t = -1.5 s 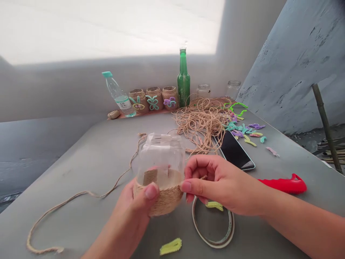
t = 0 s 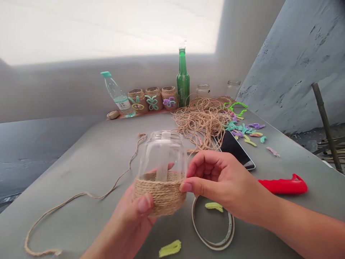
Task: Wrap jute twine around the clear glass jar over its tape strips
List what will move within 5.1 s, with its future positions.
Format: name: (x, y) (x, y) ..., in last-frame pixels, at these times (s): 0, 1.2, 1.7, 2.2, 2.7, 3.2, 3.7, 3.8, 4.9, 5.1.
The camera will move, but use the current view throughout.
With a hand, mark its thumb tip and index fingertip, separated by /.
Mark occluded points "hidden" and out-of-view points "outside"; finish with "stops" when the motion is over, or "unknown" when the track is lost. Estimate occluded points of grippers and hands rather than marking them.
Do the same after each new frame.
clear glass jar half wrapped in twine: (161, 174) (157, 178) (157, 184) (157, 175) (165, 174) (147, 170) (144, 168) (148, 172) (146, 175) (149, 178)
long jute twine strand: (184, 181) (185, 186) (185, 186) (187, 176) (191, 178) (197, 151) (192, 160) (192, 156) (207, 138) (173, 178)
left hand: (147, 186)/(168, 167) (146, 199)/(166, 166) (147, 208)/(167, 165) (140, 192)/(166, 169) (151, 190)/(164, 164) (145, 180)/(158, 161) (139, 169)/(154, 162) (143, 175)/(158, 161) (133, 181)/(165, 165) (136, 184)/(162, 165)
right hand: (180, 191)/(189, 181) (187, 196)/(186, 192) (182, 199)/(195, 180) (183, 188)/(189, 166) (184, 169)/(181, 152) (202, 154)/(196, 152) (197, 163)/(193, 166) (198, 160)/(195, 164) (196, 135)/(187, 127) (176, 183)/(170, 177)

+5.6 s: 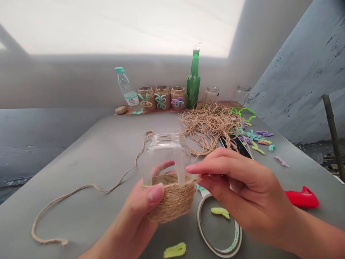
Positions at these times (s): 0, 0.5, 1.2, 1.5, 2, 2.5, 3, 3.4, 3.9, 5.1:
long jute twine strand: (197, 178) (191, 185) (190, 185) (191, 183) (194, 183) (195, 183) (195, 182) (195, 179) (187, 189) (190, 189)
left hand: (164, 182)/(180, 165) (168, 185)/(178, 167) (161, 183)/(178, 168) (162, 183)/(181, 169) (154, 183)/(182, 172) (158, 181)/(178, 168) (160, 182)/(181, 176) (158, 177)/(174, 166) (174, 179)/(188, 175) (148, 177)/(178, 167)
right hand: (203, 185)/(189, 175) (195, 189)/(191, 187) (202, 192)/(184, 187) (209, 197)/(182, 192) (206, 187)/(190, 186) (214, 188)/(183, 182) (210, 195)/(179, 193) (199, 186)/(191, 179) (198, 195)/(182, 193) (210, 195)/(186, 194)

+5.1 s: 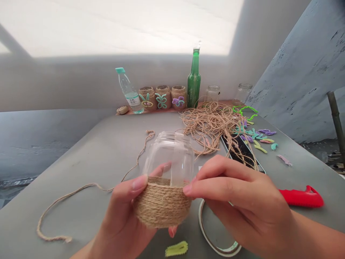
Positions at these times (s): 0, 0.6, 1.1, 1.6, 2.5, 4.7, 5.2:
clear glass jar half wrapped in twine: (166, 180) (166, 177) (159, 180) (163, 177) (169, 171) (169, 166) (170, 167)
long jute twine strand: (190, 188) (191, 185) (193, 183) (196, 184) (194, 181) (218, 168) (218, 168)
left hand: (149, 176)/(179, 166) (153, 179)/(181, 171) (139, 187)/(178, 163) unknown
right hand: (210, 193)/(186, 192) (205, 195)/(187, 188) (192, 195)/(197, 183) (192, 188)/(182, 149) (192, 183)/(185, 151) unknown

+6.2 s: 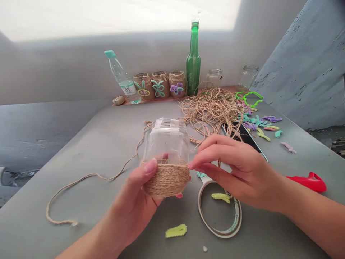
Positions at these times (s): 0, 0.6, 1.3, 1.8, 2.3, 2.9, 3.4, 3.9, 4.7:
clear glass jar half wrapped in twine: (166, 158) (166, 159) (164, 162) (162, 166) (171, 160) (165, 159) (168, 156) (162, 151) (170, 155)
left hand: (157, 160)/(176, 157) (150, 158)/(170, 156) (148, 163)/(170, 154) (137, 167)/(174, 155) (150, 155)/(174, 155) (157, 165)/(174, 155) (151, 151)/(174, 151) (151, 152)/(174, 152) (164, 159)/(175, 153)
right hand: (205, 169)/(191, 171) (209, 166)/(181, 169) (208, 169)/(187, 174) (194, 179)/(195, 170) (192, 175)/(188, 140) (192, 173)/(190, 145) (191, 171)/(183, 143) (189, 166)/(187, 143) (189, 172)/(186, 148)

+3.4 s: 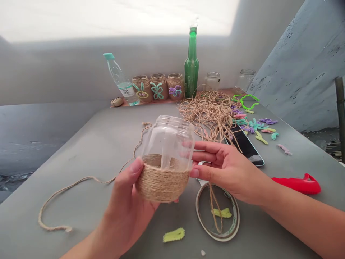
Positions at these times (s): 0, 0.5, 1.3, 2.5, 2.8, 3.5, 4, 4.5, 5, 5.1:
clear glass jar half wrapped in twine: (166, 159) (160, 154) (167, 159) (164, 158) (163, 159) (168, 166) (166, 169) (168, 169) (168, 178) (168, 178)
left hand: (149, 155)/(172, 154) (149, 156)/(172, 156) (161, 162)/(173, 156) (166, 163)/(176, 161) (156, 162)/(174, 160) (171, 171)/(183, 163) (156, 165)/(181, 166) (176, 170)/(181, 161) (175, 188)/(176, 159) (173, 188)/(174, 159)
right hand: (189, 174)/(181, 146) (186, 169)/(185, 146) (187, 175)/(184, 151) (188, 173)/(186, 147) (189, 167)/(187, 148) (187, 181)/(187, 147) (190, 179)/(186, 147) (190, 168)/(187, 162) (193, 176)/(183, 150) (194, 176)/(183, 150)

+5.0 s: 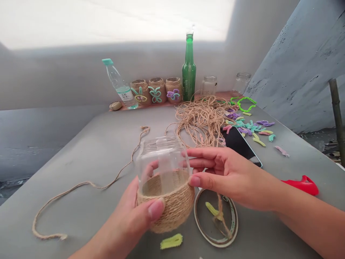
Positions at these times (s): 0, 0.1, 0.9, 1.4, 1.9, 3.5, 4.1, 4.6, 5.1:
clear glass jar half wrapped in twine: (164, 183) (165, 183) (162, 174) (169, 163) (161, 169) (168, 173) (158, 171) (164, 173) (168, 184)
long jute twine strand: (192, 178) (192, 178) (192, 174) (191, 175) (191, 176) (192, 186) (191, 178) (189, 180) (192, 190)
left hand: (171, 194)/(173, 164) (169, 193)/(171, 163) (155, 180)/(172, 161) (164, 176)/(170, 161) (155, 178)/(171, 164) (152, 181)/(165, 160) (148, 169)/(170, 164) (165, 175)/(166, 159) (157, 191)/(178, 164)
right hand: (190, 181)/(180, 154) (190, 181)/(180, 155) (189, 181)/(189, 158) (186, 184)/(185, 153) (187, 184)/(186, 156) (186, 200)/(176, 159) (187, 181)/(183, 155) (185, 187)/(181, 157) (189, 202)/(185, 157)

